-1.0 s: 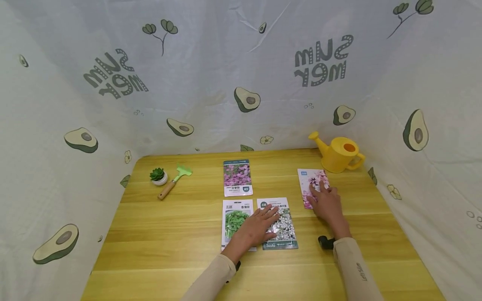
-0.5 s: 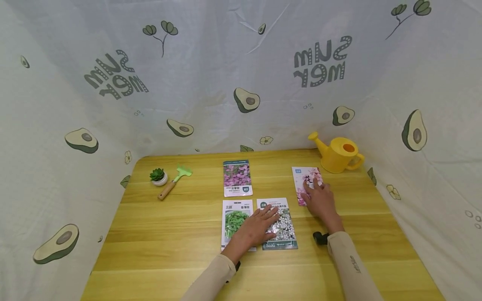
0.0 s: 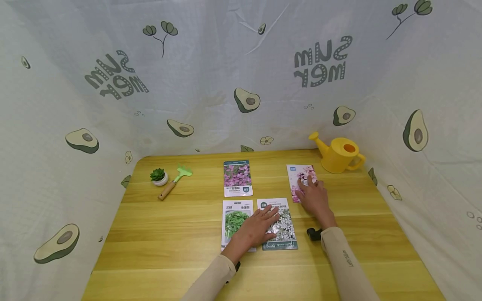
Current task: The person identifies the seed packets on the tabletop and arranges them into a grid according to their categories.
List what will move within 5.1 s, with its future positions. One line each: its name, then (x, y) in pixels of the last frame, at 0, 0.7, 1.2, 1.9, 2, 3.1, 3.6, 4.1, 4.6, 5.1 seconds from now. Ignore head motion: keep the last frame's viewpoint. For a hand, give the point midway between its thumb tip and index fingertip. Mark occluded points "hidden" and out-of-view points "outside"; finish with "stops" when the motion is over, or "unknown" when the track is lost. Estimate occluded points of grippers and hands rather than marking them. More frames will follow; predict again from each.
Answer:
pink cherry blossom seed packet: (303, 183) (296, 180) (291, 178) (284, 177) (282, 177) (275, 176) (273, 176) (270, 176) stops
right hand: (307, 187) (301, 183) (296, 181) (288, 180) (287, 180) (279, 179) (277, 179) (275, 179) stops

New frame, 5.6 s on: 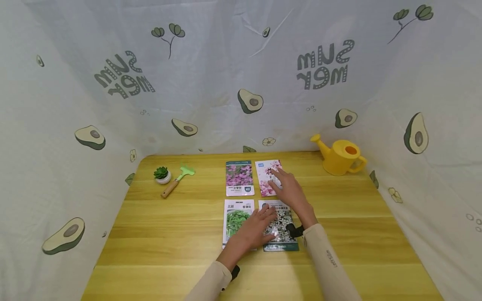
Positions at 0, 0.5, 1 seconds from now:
left hand: (284, 227) (251, 226) (249, 230)
right hand: (280, 178) (282, 223) (286, 230)

